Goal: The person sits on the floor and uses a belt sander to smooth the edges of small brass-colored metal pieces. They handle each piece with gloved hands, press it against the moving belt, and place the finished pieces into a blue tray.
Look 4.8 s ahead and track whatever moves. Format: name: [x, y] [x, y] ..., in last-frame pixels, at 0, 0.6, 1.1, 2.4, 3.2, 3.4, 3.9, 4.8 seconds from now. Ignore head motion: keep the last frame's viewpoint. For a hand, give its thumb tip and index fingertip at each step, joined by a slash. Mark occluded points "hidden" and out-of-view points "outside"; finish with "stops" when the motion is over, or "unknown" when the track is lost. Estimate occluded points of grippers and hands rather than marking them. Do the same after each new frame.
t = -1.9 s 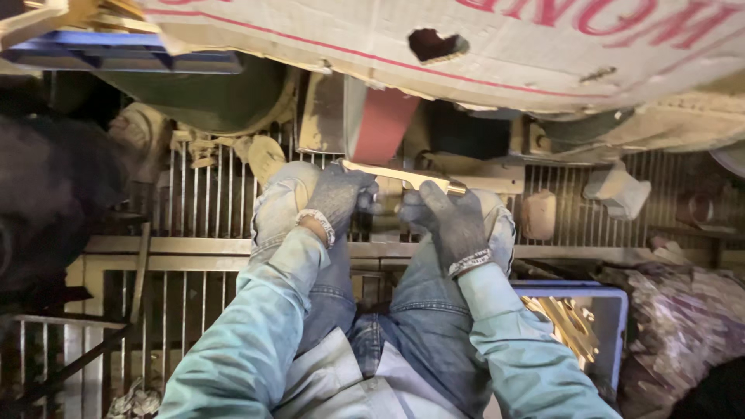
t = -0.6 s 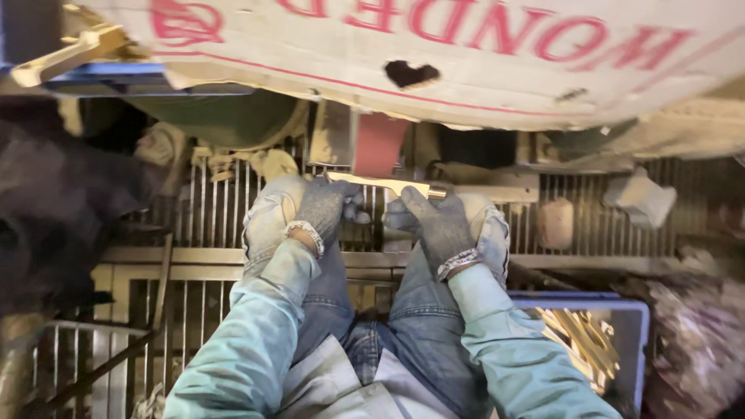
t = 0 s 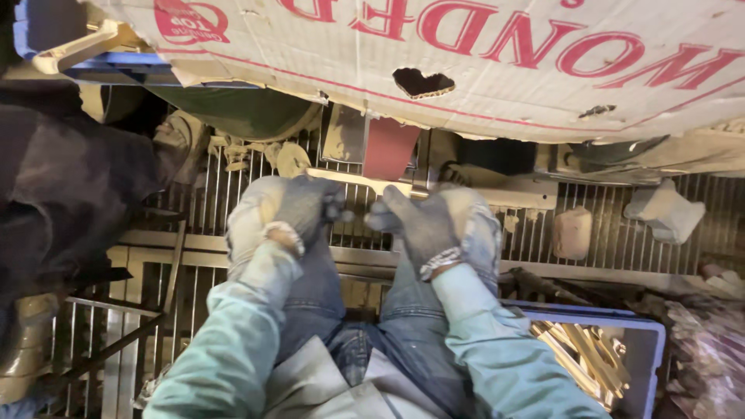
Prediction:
brass door handle: [365, 183] [411, 188] [355, 183] [357, 182] [455, 220] [462, 279] [427, 286] [190, 16]
small whitish cloth pad: hidden hidden hidden hidden hidden [401, 244] [373, 265] [199, 90]
left hand: [337, 181]/[333, 190] [381, 191]/[383, 194] [323, 186]/[320, 197] [327, 188]/[322, 197] [419, 215]/[417, 222] [420, 285]/[430, 261] [383, 297]/[393, 272] [201, 93]/[209, 82]
right hand: [388, 189]/[385, 198] [434, 196]/[426, 201] [376, 193]/[375, 200] [380, 188]/[374, 198] [481, 238]/[467, 240] [482, 312]/[489, 272] [447, 310]/[457, 271] [408, 258]/[410, 233]

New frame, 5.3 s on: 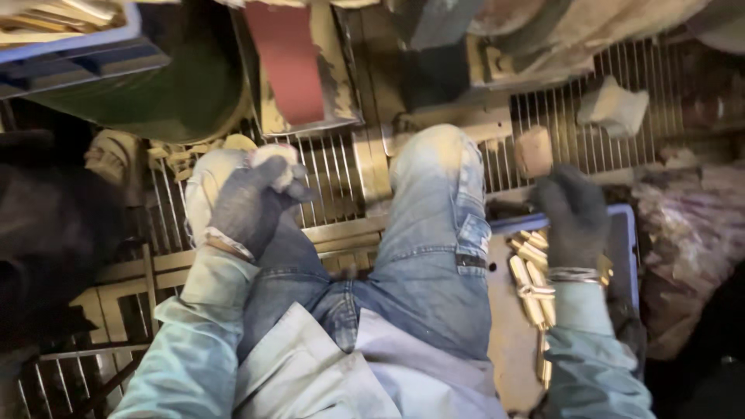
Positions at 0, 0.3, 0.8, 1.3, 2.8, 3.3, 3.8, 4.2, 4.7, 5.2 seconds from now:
brass door handle: hidden hidden [587, 270] [405, 239] [265, 113] [335, 115] [299, 121] [315, 121] [311, 121] [326, 121]
small whitish cloth pad: [275, 161] [284, 165] [283, 166] [333, 191] hidden hidden hidden hidden hidden hidden
left hand: [277, 161]/[286, 164] [286, 165]/[293, 166] [282, 163]/[295, 161] [329, 187]/[355, 191] [237, 128]/[233, 126] [305, 120]/[305, 123] [268, 132]/[266, 137] [296, 147]/[303, 142] [278, 130]/[282, 137] [294, 131]/[293, 133]
right hand: [549, 193]/[556, 179] [524, 288]/[543, 269] [587, 259]/[595, 251] [427, 212]/[377, 228] [286, 115]/[292, 122] [353, 116]/[355, 115] [319, 122]/[323, 126] [338, 118]/[344, 118] [334, 124]/[333, 125] [351, 125]/[349, 127]

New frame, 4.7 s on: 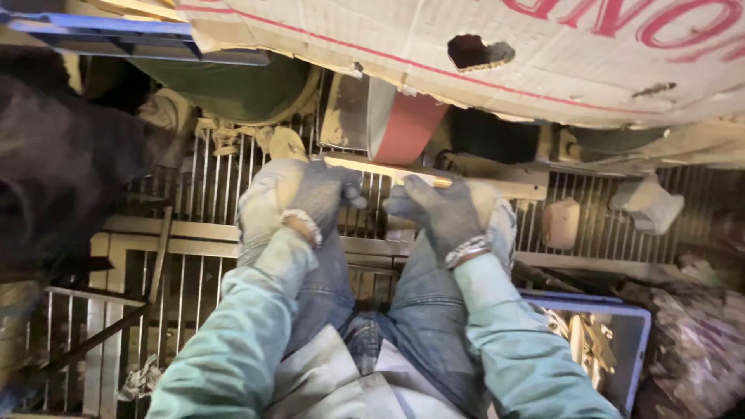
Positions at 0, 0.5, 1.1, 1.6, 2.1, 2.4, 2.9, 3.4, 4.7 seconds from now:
brass door handle: [388, 171] [401, 174] [367, 171] [421, 177] [386, 168] [340, 164] [448, 178] [341, 164] [376, 169]
left hand: [353, 170]/[354, 176] [368, 174]/[366, 176] [337, 174]/[336, 183] [387, 190]/[394, 189] [353, 178]/[355, 185] [310, 167]/[311, 178] [410, 178]/[409, 184] [323, 194]/[320, 183] [349, 169]/[349, 182]
right hand: [411, 184]/[406, 179] [427, 188]/[421, 185] [393, 181]/[388, 179] [447, 189]/[437, 186] [411, 177]/[403, 178] [366, 169]/[365, 172] [471, 189]/[458, 195] [367, 172]/[360, 184] [401, 178]/[393, 187]

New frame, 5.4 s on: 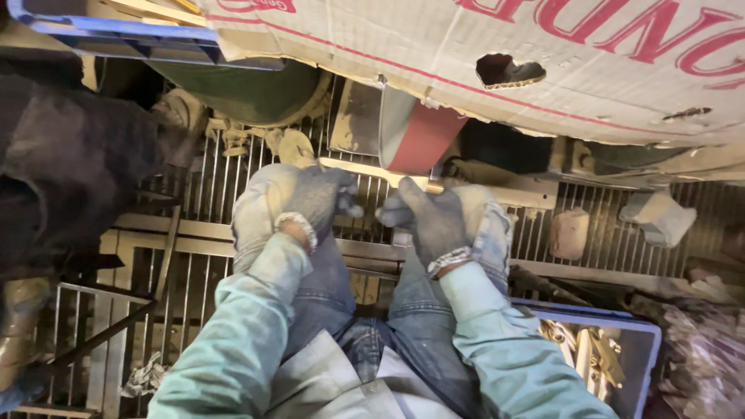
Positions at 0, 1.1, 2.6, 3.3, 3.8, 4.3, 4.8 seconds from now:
brass door handle: [380, 173] [462, 210] [441, 206] [406, 188] [388, 183] [368, 175] [408, 272]
left hand: [353, 183]/[355, 192] [424, 201]/[420, 209] [403, 198]/[406, 196] [372, 185]/[372, 185] [354, 180]/[357, 183] [341, 173]/[342, 177] [362, 310]/[365, 265]
right hand: [407, 184]/[399, 194] [488, 225]/[472, 225] [463, 221]/[455, 217] [427, 202]/[422, 197] [409, 196]/[406, 198] [390, 184]/[385, 186] [447, 284]/[435, 242]

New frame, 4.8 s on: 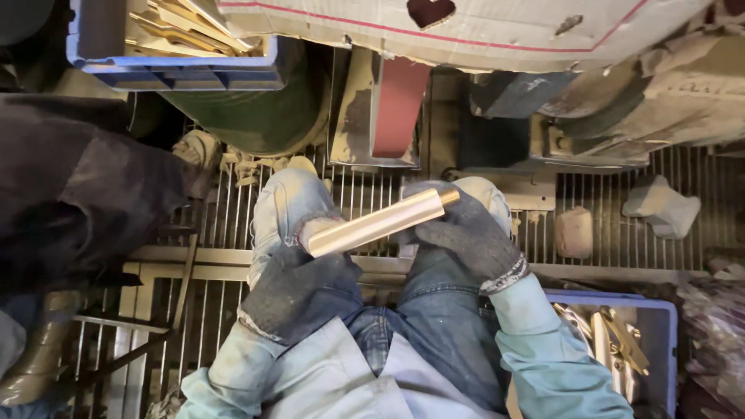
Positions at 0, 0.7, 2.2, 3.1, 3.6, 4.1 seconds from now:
brass door handle: [382, 222] [370, 215] [199, 23] stops
small whitish cloth pad: [318, 230] [305, 228] [360, 177] [360, 209] [357, 219] [371, 228]
left hand: [339, 259]/[343, 223] [324, 238]/[334, 226] [365, 178]/[375, 176] [363, 212]/[368, 210] [363, 222]/[368, 218] [379, 230]/[386, 229]
right hand: [421, 232]/[408, 196] [407, 218]/[395, 195] [398, 208]/[400, 189] outside outside [576, 370]/[559, 354]

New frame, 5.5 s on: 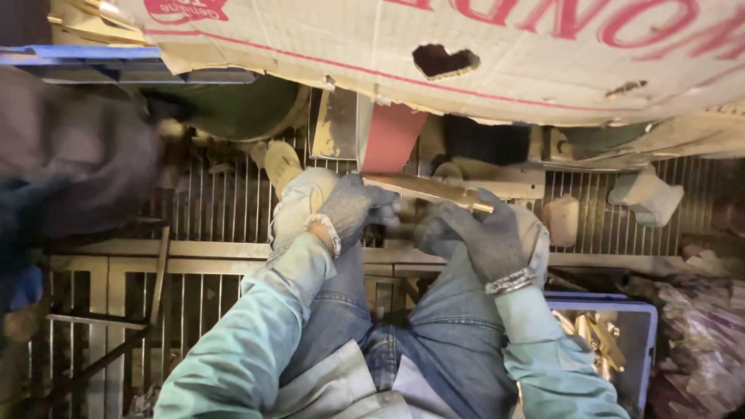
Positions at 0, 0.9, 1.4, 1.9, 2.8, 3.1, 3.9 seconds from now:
brass door handle: [426, 192] [352, 186] [455, 216] [464, 232] [351, 182] [337, 185] [390, 190]
small whitish cloth pad: hidden hidden [392, 195] [409, 210] hidden hidden hidden
left hand: [391, 192]/[394, 190] [315, 190]/[317, 189] [417, 222]/[421, 225] [432, 248]/[438, 228] [316, 188]/[318, 188] [303, 192]/[303, 193] [356, 194]/[358, 199]
right hand: [446, 212]/[450, 196] [378, 196]/[382, 188] [485, 257]/[490, 226] [495, 268]/[505, 229] [374, 191]/[374, 188] [361, 190]/[361, 188] [411, 198]/[407, 194]

